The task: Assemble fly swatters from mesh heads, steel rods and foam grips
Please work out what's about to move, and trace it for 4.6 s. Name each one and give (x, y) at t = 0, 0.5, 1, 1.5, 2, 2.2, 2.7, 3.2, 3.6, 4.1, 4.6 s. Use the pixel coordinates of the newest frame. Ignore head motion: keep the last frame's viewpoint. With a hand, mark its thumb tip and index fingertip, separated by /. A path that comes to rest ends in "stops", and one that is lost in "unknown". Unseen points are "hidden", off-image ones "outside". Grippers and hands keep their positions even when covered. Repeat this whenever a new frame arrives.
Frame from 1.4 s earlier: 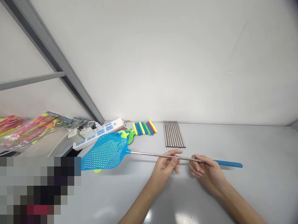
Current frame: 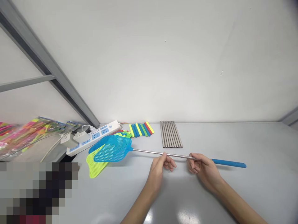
blue fly swatter with telescopic steel rod and foam grip: (166, 154) (165, 155) (160, 158) (159, 159) (159, 159) (158, 158) (157, 159) (151, 166) (153, 161) (153, 158) (152, 156)
left hand: (165, 152)/(177, 167) (173, 160)/(178, 165) (169, 157)/(173, 148) (172, 160)/(175, 153) (183, 171)/(184, 153) (184, 171)/(184, 154) (184, 171)/(186, 156) (184, 168)/(192, 168) (180, 165)/(184, 162) (177, 161)/(182, 163) (173, 158)/(178, 159)
right hand: (193, 153)/(195, 167) (192, 154)/(195, 168) (192, 156)/(195, 172) (192, 157)/(195, 173) (190, 156)/(192, 172) (191, 155)/(192, 172) (189, 156)/(191, 175) (188, 157)/(190, 179) (186, 162)/(192, 179) (188, 158)/(198, 174) (190, 156)/(199, 171)

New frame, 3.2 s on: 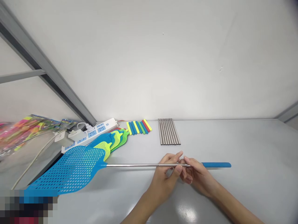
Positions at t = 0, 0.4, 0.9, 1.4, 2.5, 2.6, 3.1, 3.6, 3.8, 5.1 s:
blue fly swatter with telescopic steel rod and foam grip: (148, 165) (150, 159) (150, 157) (149, 155) (150, 150) (150, 150) (150, 149) (150, 147) (149, 148) (143, 150)
left hand: (181, 166)/(189, 167) (177, 163)/(182, 160) (174, 159)/(179, 161) (171, 157)/(175, 158) (161, 151)/(164, 159) (161, 150)/(164, 159) (158, 149)/(162, 157) (155, 148)/(157, 157) (153, 147)/(157, 153) (155, 151)/(162, 153)
right hand: (186, 155)/(187, 177) (183, 160)/(190, 177) (186, 157)/(196, 172) (187, 154)/(196, 169) (192, 150)/(200, 163) (192, 150)/(200, 163) (192, 149)/(202, 161) (192, 149)/(202, 162) (192, 149)/(202, 161) (189, 153)/(197, 166)

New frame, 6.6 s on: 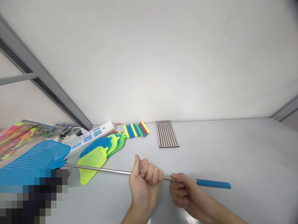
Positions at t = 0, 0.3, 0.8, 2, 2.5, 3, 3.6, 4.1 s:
blue fly swatter with telescopic steel rod and foam grip: (130, 173) (130, 171) (129, 170) (127, 167) (126, 165) (126, 163) stops
left hand: (139, 156)/(143, 177) (135, 154)/(138, 175) (129, 153)/(133, 173) (119, 151)/(121, 170) (113, 148)/(114, 168) (108, 148)/(108, 166) (118, 144)/(118, 161) (127, 146)/(126, 162)
right hand: (174, 175)/(183, 188) (177, 171)/(186, 183) (179, 168)/(190, 179) (184, 162)/(196, 173) (186, 160)/(198, 171) (189, 158)/(203, 167) (190, 155)/(200, 170) (189, 157)/(196, 175)

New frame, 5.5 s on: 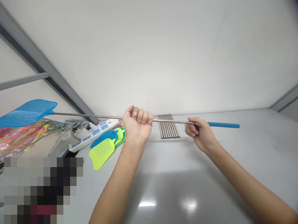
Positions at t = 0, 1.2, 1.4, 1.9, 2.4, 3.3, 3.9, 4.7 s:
blue fly swatter with telescopic steel rod and foam grip: (133, 119) (125, 115) (124, 114) (128, 114) (128, 117) (129, 115) (126, 113) (121, 112)
left hand: (136, 106)/(135, 117) (130, 102)/(130, 110) (128, 103)/(127, 111) (124, 101)/(122, 109) (140, 103)/(141, 112) (144, 103)/(143, 112) (133, 100)/(132, 109) (130, 97)/(129, 107)
right hand: (189, 117)/(198, 130) (203, 100)/(205, 106) (204, 100)/(207, 107) (205, 102)/(210, 108) (201, 104)/(204, 111) (200, 101)/(203, 109) (208, 99)/(213, 107) (207, 95)/(211, 104)

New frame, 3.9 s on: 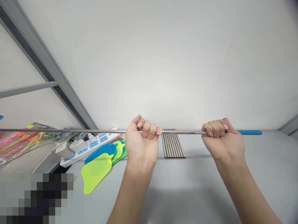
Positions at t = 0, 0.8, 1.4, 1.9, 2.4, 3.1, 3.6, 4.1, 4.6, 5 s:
blue fly swatter with telescopic steel rod and foam grip: (133, 131) (128, 130) (134, 129) (141, 130) (152, 131) (176, 128) (212, 126) (217, 127) (220, 122) (217, 123)
left hand: (142, 118)/(140, 129) (139, 115)/(137, 126) (139, 115)/(136, 126) (110, 130)/(121, 129) (114, 129)/(124, 131) (121, 122)/(124, 123) (143, 121)/(145, 116) (160, 124)/(161, 118) (124, 118)/(126, 118) (118, 111)/(124, 108)
right hand: (222, 121)/(228, 131) (221, 117)/(226, 128) (247, 120)/(250, 127) (262, 124)/(248, 118) (274, 126)/(254, 122) outside/(296, 126) (266, 123)/(273, 120) (196, 118)/(193, 123) (207, 116)/(205, 118) (205, 120)/(202, 117)

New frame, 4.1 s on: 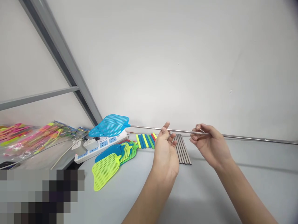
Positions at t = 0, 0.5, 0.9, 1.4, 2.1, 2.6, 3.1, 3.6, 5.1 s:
blue fly swatter with telescopic steel rod and foam grip: (226, 136) (229, 131) (226, 132) (225, 134) (231, 135) (233, 138) (238, 140) (242, 143) (233, 158)
left hand: (168, 128)/(170, 123) (135, 121)/(138, 121) (131, 115)/(136, 113) (133, 123)/(141, 118) (138, 131)/(145, 121) (140, 133)/(150, 123) (144, 137)/(158, 129) (149, 138)/(162, 133) (154, 132)/(169, 134)
right hand: (204, 125)/(202, 129) (216, 124)/(213, 125) (214, 127)/(210, 125) (210, 131)/(203, 133) (206, 132)/(205, 137) (201, 134)/(200, 139) (196, 135)/(195, 141) (189, 137)/(186, 143) (182, 136)/(173, 137)

